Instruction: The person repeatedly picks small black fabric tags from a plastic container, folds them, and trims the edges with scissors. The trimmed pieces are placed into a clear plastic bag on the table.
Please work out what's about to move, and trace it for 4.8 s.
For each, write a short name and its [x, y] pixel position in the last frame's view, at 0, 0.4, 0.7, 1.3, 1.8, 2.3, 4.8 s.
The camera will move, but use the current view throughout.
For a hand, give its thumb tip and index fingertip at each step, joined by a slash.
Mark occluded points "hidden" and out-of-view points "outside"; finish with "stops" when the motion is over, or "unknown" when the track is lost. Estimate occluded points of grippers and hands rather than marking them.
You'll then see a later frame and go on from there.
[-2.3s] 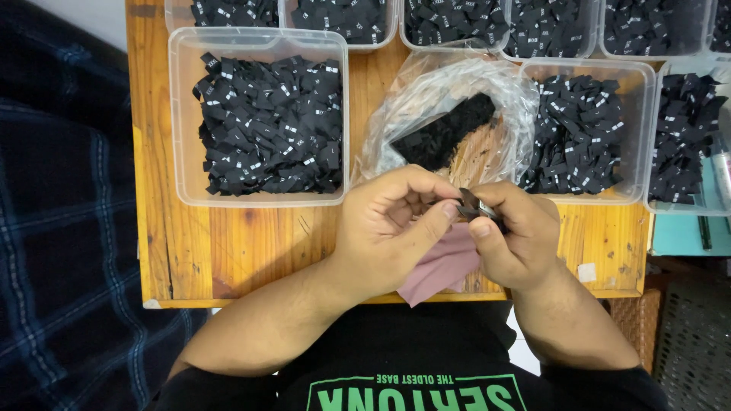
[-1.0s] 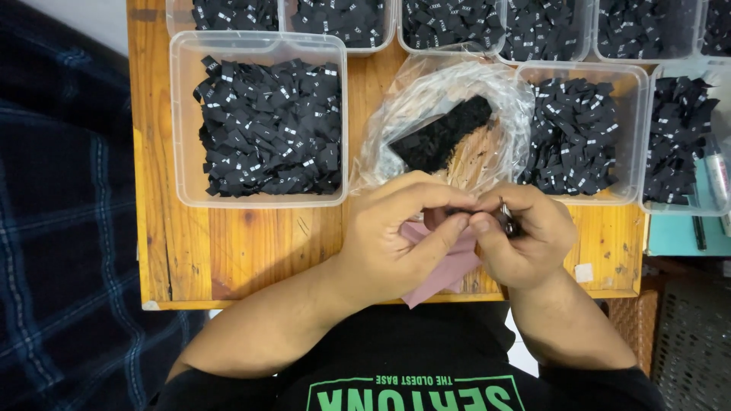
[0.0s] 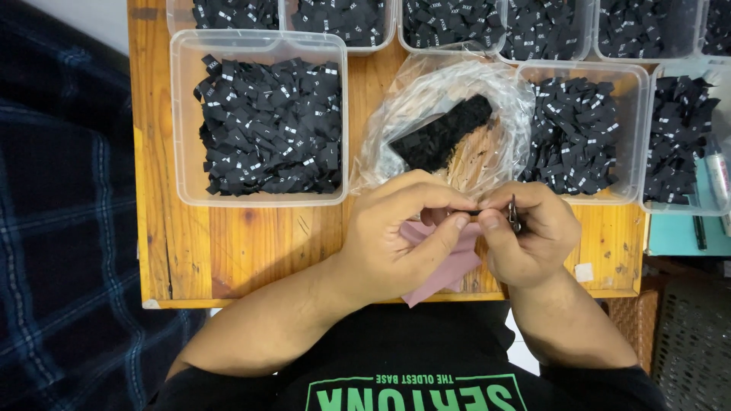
small black fabric tag: [471, 212] [472, 213] [472, 213] [472, 215] [472, 215] [470, 215] [442, 179]
left hand: [462, 215]/[473, 204] [463, 215]/[473, 202] [464, 218]/[474, 204] [465, 218]/[474, 204] [467, 220]/[474, 204] [464, 219]/[474, 205] [439, 193]/[431, 170]
right hand: [488, 209]/[490, 206] [490, 209]/[490, 206] [490, 210]/[492, 207] [492, 210]/[493, 209] [493, 212]/[494, 209] [487, 212]/[491, 208] [289, 131]/[306, 129]

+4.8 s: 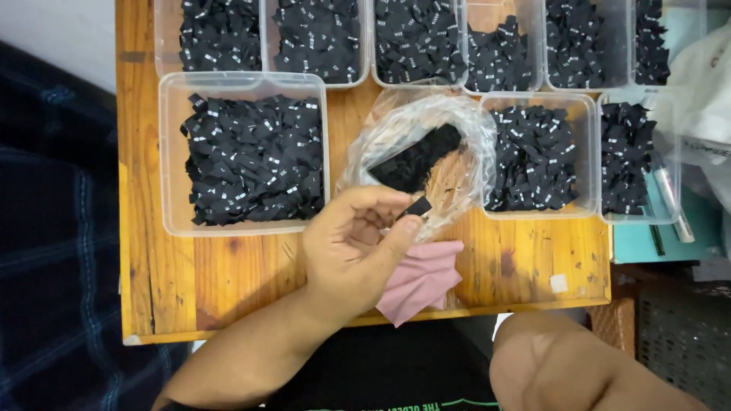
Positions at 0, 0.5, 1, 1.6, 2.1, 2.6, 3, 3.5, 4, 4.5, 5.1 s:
black thread snips: hidden hidden [535, 251] [542, 162] [492, 19] [481, 74] [472, 120] [461, 180] [456, 184] [494, 171] [498, 163]
small black fabric tag: [417, 208] [428, 206] [430, 219] hidden hidden hidden hidden hidden hidden hidden hidden
small black fabric tag: hidden hidden hidden hidden hidden [234, 186] [245, 185] [263, 184] [320, 175] [433, 169] [433, 162]
left hand: [415, 220]/[406, 200] [418, 219]/[416, 200] [415, 228]/[418, 214] [395, 217]/[388, 177] [237, 155]/[256, 147] [219, 194]/[242, 178] [240, 202]/[253, 185] [278, 186]/[280, 170] [308, 169]/[312, 145] [420, 163]/[427, 155] [423, 165]/[431, 154]

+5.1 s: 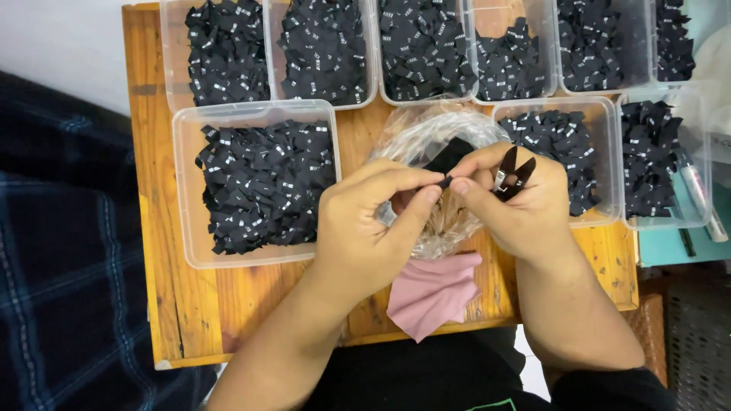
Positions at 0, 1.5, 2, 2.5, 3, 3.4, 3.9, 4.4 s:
black thread snips: [511, 177] [487, 186] [461, 197] [461, 199] [456, 203] stops
small black fabric tag: [444, 182] [440, 189] [441, 187] [441, 197] [444, 200] stops
left hand: [435, 189]/[442, 177] [431, 195]/[433, 184] [430, 191]/[436, 182] [431, 198]/[438, 195] [436, 203]/[443, 201] [435, 204]/[440, 200] [438, 206]/[442, 205] [437, 207]/[442, 206]
right hand: [455, 180]/[455, 177] [508, 188]/[459, 187] [467, 209]/[448, 217] [464, 214]/[443, 199] [458, 218]/[440, 202] [461, 220]/[442, 203] [463, 219]/[449, 215] [462, 221]/[445, 210]

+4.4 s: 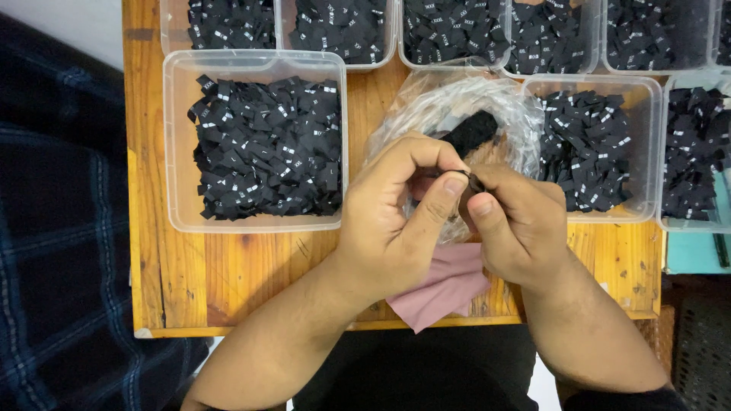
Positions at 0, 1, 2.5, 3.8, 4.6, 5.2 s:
black thread snips: [475, 184] [474, 184] [482, 191] [525, 193] [520, 195] [520, 197]
small black fabric tag: [465, 174] [466, 174] [473, 191] [467, 184] [476, 186] [475, 187]
left hand: [454, 176]/[460, 177] [456, 180]/[459, 177] [470, 193]/[471, 191] [472, 185]/[481, 161] [474, 183]/[486, 174] [472, 183]/[481, 181]
right hand: [480, 200]/[459, 189] [481, 200]/[460, 193] [485, 207]/[461, 187] [488, 183]/[485, 182] [473, 188]/[479, 182] [474, 189]/[479, 183]

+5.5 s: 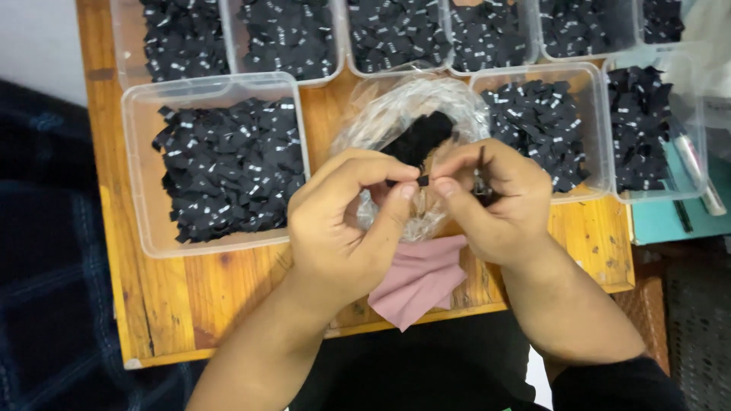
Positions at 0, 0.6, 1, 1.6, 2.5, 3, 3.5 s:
black thread snips: [481, 180] [480, 184] [458, 197] [482, 184] [493, 184] [467, 185] [434, 187]
small black fabric tag: [420, 180] [425, 185] [408, 176] [426, 187] [432, 182] [407, 171] [397, 174]
left hand: [407, 180]/[413, 176] [414, 187]/[419, 180] [412, 187]/[400, 148] [424, 196]/[410, 162] [423, 192]/[424, 177] [406, 182]/[411, 167] [398, 178]/[403, 172]
right hand: [441, 177]/[443, 177] [442, 187]/[442, 178] [419, 197]/[429, 200] [442, 182]/[442, 179] [450, 183]/[449, 178] [446, 195]/[429, 179] [437, 200]/[430, 204]

